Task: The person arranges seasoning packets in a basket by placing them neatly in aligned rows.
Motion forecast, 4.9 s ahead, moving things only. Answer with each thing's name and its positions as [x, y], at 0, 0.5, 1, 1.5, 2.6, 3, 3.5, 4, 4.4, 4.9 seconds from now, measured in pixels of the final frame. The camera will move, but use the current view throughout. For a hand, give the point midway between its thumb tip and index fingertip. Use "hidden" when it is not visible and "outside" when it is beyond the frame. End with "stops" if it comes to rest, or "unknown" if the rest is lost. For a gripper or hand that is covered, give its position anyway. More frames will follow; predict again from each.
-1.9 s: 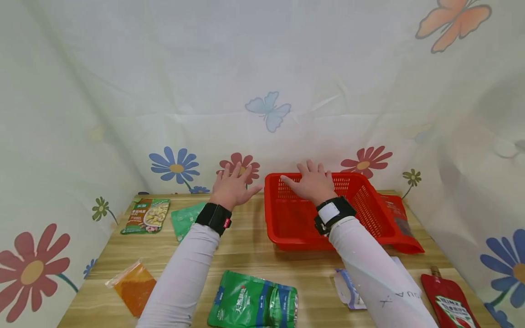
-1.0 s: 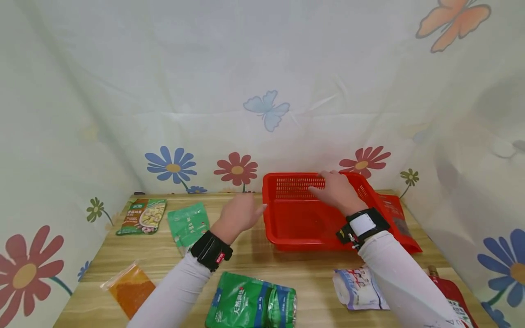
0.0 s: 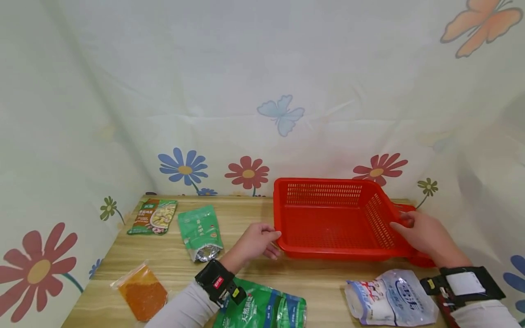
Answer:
red plastic basket: [336, 219] [337, 218] [325, 217] [312, 216] [290, 216] stops
left hand: [285, 232] [284, 231] [272, 229] [258, 230] [235, 229] [233, 229] [232, 221] [266, 244] [267, 250] [263, 249]
right hand: [397, 221] [402, 225] [390, 225] [375, 224] [352, 222] [349, 222] [351, 221] [357, 217] [359, 218] [363, 218]

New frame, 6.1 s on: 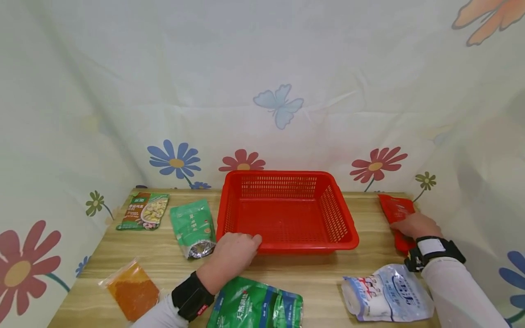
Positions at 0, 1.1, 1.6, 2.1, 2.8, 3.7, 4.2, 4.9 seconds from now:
red seasoning pouch with clear window: [401, 221] [401, 222] [390, 216] [381, 202] [355, 192] [328, 200] [316, 204] [304, 213]
right hand: [402, 224] [404, 228] [395, 219] [386, 206] [362, 201] [336, 206] [325, 210] [313, 219]

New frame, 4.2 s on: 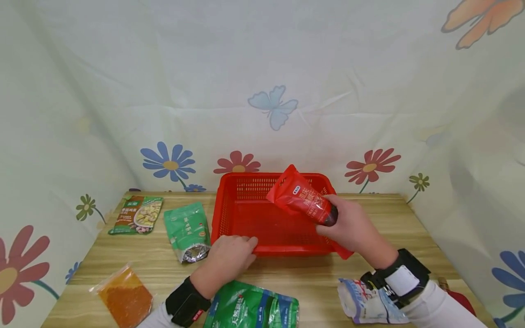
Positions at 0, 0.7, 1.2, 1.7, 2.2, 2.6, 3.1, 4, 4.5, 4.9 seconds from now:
red seasoning pouch with clear window: [311, 205] [299, 214] [295, 216] [293, 216] [290, 218] [288, 218] [284, 217] [282, 223] [295, 236] [296, 235]
left hand: [258, 252] [263, 253] [281, 236] [282, 215] [278, 202] [286, 206] [294, 210] [289, 212] [302, 226] [304, 226]
right hand: [321, 212] [309, 220] [306, 222] [303, 222] [300, 224] [299, 224] [296, 224] [298, 212] [291, 217] [292, 215]

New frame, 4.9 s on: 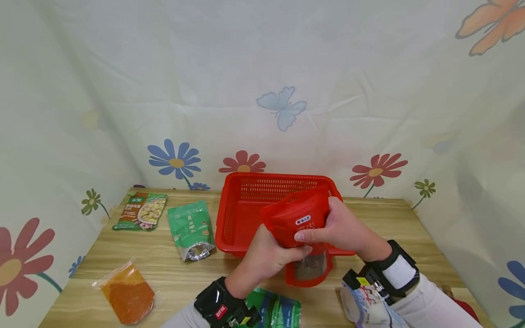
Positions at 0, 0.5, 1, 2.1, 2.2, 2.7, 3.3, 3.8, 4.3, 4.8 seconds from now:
red seasoning pouch with clear window: [302, 237] [305, 231] [313, 214] [325, 189] [324, 191] [322, 193] [326, 202] stops
left hand: [309, 228] [308, 226] [289, 234] [267, 253] stops
right hand: [298, 216] [300, 210] [311, 189] [325, 174] [324, 176] [323, 178] [330, 193] [328, 196] [327, 198] [326, 203]

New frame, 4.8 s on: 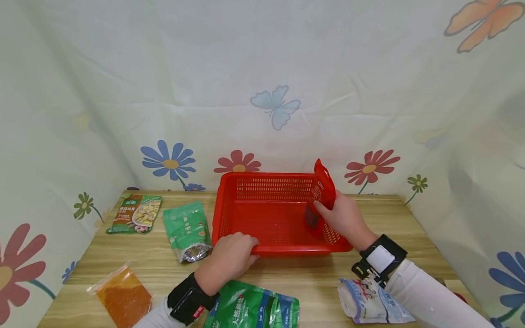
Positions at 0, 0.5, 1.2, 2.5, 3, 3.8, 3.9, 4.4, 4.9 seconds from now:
white and blue salt pouch: [381, 301] [381, 301] [381, 301] [380, 296] [380, 296] [380, 293] [379, 292] [374, 278] [355, 259]
right hand: [322, 200] [330, 210] [348, 271] [364, 297] [366, 296] [367, 294] [369, 294] [365, 283] [348, 264]

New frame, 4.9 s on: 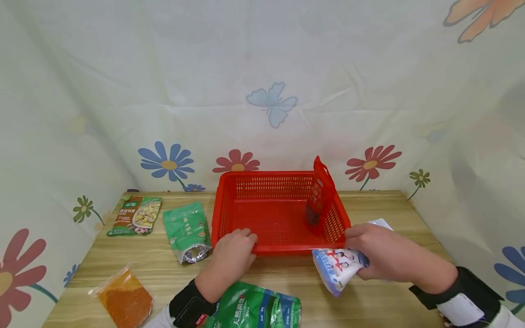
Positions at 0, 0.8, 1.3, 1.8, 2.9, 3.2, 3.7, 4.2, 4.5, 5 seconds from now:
white and blue salt pouch: [355, 258] [323, 239] [313, 237] [310, 243] [293, 218] [299, 225] [297, 225] [293, 216] [295, 195] [285, 195]
left hand: [260, 248] [282, 251] [294, 245] [303, 252] [288, 237] [291, 241] [289, 241] [286, 238] [275, 235] [268, 247]
right hand: [348, 263] [318, 250] [309, 247] [306, 255] [320, 191] [306, 205] [301, 204] [297, 195] [299, 177] [287, 184]

